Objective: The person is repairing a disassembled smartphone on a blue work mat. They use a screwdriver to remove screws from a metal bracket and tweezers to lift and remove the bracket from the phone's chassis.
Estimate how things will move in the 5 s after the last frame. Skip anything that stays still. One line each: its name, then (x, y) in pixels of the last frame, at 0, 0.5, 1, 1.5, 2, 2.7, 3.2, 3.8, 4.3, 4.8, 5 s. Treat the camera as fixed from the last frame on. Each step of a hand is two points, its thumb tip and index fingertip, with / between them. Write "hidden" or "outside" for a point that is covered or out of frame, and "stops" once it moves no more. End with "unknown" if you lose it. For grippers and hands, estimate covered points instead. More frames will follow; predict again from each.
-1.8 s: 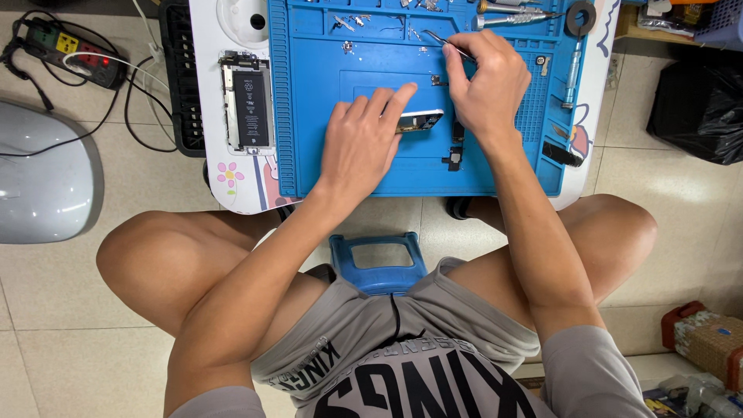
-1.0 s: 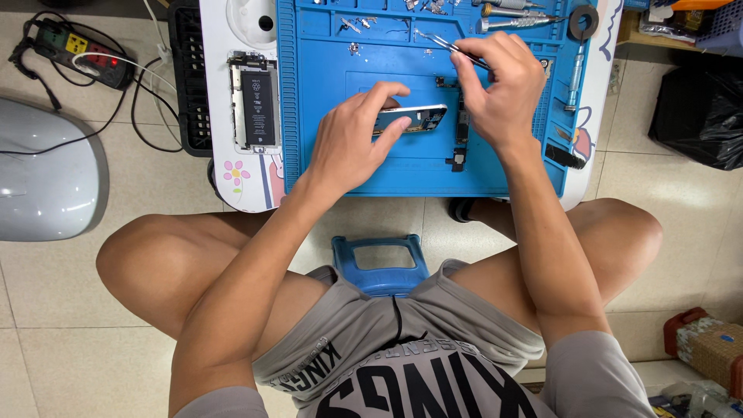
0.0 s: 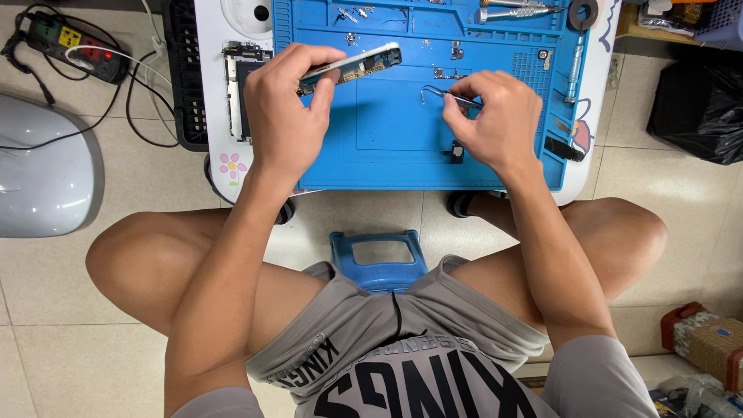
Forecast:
opened white smartphone chassis: (351, 67) (373, 79) (387, 83) (390, 118) stops
curved metal tweezers: (462, 100) (460, 106) (453, 115) (468, 120) (454, 130) (439, 134) (412, 137) (403, 143) stops
left hand: (331, 71)/(342, 58) (350, 83)/(366, 69) (365, 82)/(381, 64) (378, 104)/(392, 103) (368, 112)/(393, 106) (370, 110)/(385, 102) (370, 109)/(384, 102) (373, 116)/(383, 103) (380, 133)/(377, 103) (377, 137)/(387, 99) (380, 138)/(382, 102)
right hand: (451, 95)/(452, 98) (452, 101)/(454, 103) (441, 108)/(445, 114) (448, 113)/(445, 119) (438, 127)/(436, 134) (425, 133)/(424, 134) (409, 135)/(413, 135) (405, 139)/(410, 143) stops

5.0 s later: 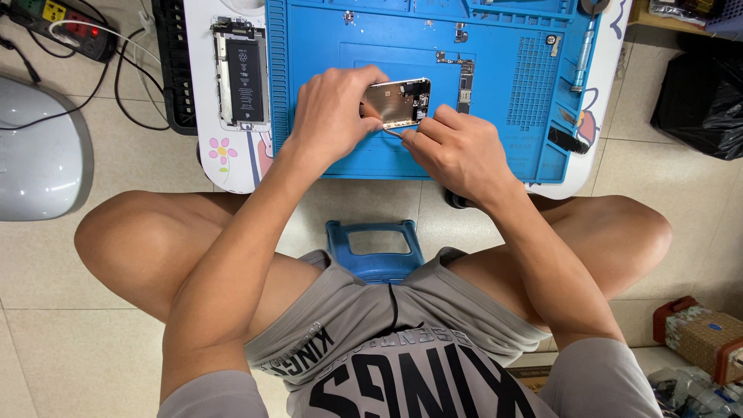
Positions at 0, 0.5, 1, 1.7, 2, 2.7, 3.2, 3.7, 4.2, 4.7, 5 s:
opened white smartphone chassis: (390, 103) (396, 112) (400, 113) (406, 103) stops
curved metal tweezers: (401, 136) (405, 137) (486, 119) (454, 125) (423, 113) (423, 115) (422, 113) (423, 114) (422, 113) (434, 122) (527, 88)
left hand: (380, 126)/(382, 88) (375, 124)/(377, 111) (374, 121)/(384, 115) (378, 105)/(392, 101) (378, 105)/(392, 105) stops
right hand: (406, 131)/(411, 138) (410, 136)/(416, 139) (469, 115)/(467, 116) (447, 125)/(451, 120) (428, 115)/(435, 116) (426, 118)/(430, 115) (426, 118)/(431, 114) (426, 118)/(430, 114) (427, 116)/(431, 114) (433, 126)/(438, 120) (521, 92)/(518, 85)

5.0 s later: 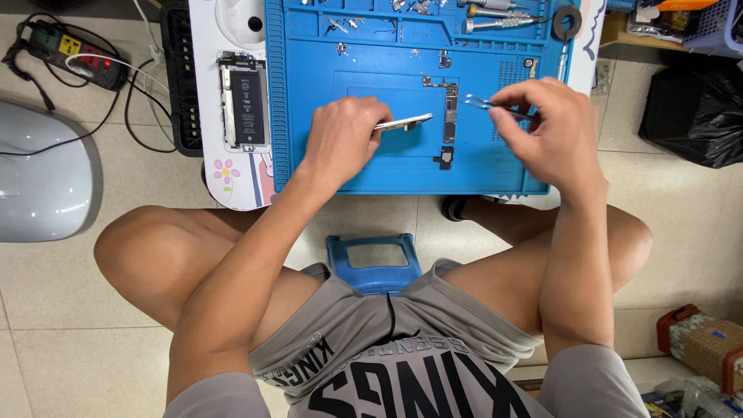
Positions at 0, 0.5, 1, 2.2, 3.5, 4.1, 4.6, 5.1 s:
curved metal tweezers: (502, 109) (509, 98) (505, 104) (515, 116) stops
right hand: (497, 112)/(494, 106) (518, 104)/(519, 100) (510, 112)/(515, 101) (431, 116)/(413, 109) stops

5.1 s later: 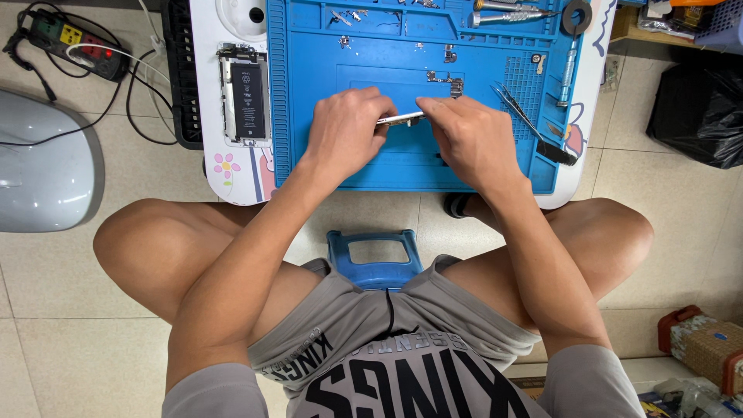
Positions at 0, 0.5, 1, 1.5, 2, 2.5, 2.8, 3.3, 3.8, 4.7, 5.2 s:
opened white smartphone chassis: (395, 118) (402, 116) (409, 117) (413, 114) stops
left hand: (380, 123)/(388, 121) (396, 93)/(403, 98) (419, 64)/(421, 62) (412, 56)/(410, 57) (416, 61)/(413, 61) (417, 64)/(415, 61) (418, 64)/(415, 59) (417, 69)/(415, 63) (414, 70)/(414, 64) (415, 68)/(413, 59) (439, 92)/(431, 79)
right hand: (435, 113)/(417, 103) (434, 111)/(415, 101) (440, 111)/(422, 107) (563, 37)/(551, 42) (452, 25)/(455, 19) (438, 12)/(446, 15) (438, 18)/(445, 16) (438, 11)/(446, 16) (434, 20)/(441, 22) (433, 14)/(445, 12) (449, 83)/(449, 87)

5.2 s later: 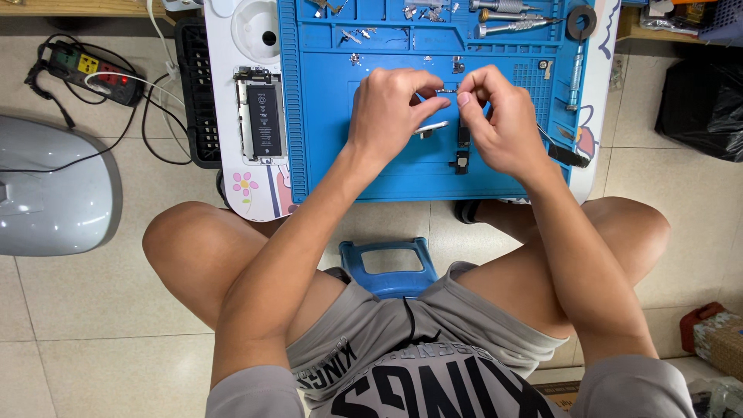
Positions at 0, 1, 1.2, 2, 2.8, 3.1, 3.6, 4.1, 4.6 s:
curved metal tweezers: (543, 135) (543, 135) (543, 135) (543, 135) (543, 135) (543, 135) (543, 135) (543, 135) (556, 109)
left hand: (450, 102)/(441, 91) (447, 113)/(436, 105) (446, 111)/(439, 104) (437, 91)/(447, 93) (456, 93)/(452, 91) (456, 92)/(453, 92) (454, 88)/(459, 79) stops
right hand: (459, 94)/(459, 97) (451, 108)/(454, 107) (454, 109)/(454, 105) (455, 104)/(446, 95) (475, 90)/(469, 87) (574, 50)/(577, 42) (568, 76)/(581, 82) (588, 80)/(589, 87) (520, 112)/(537, 110)

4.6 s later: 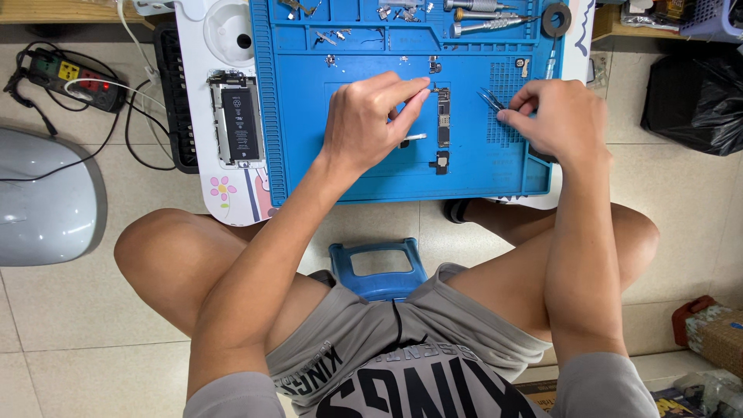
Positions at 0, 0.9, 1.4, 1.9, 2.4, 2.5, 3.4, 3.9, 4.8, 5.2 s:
curved metal tweezers: (502, 111) (460, 100) (456, 106) (449, 104) (459, 105) (460, 108) hidden hidden hidden hidden
right hand: (498, 113)/(514, 110) (458, 100)/(457, 99) (452, 101)/(450, 101) (449, 100)/(443, 96) (458, 96)/(449, 96) (457, 98)/(448, 98) (482, 117)/(486, 46) (492, 70)/(474, 77) (472, 67)/(459, 83) (475, 63)/(460, 78)

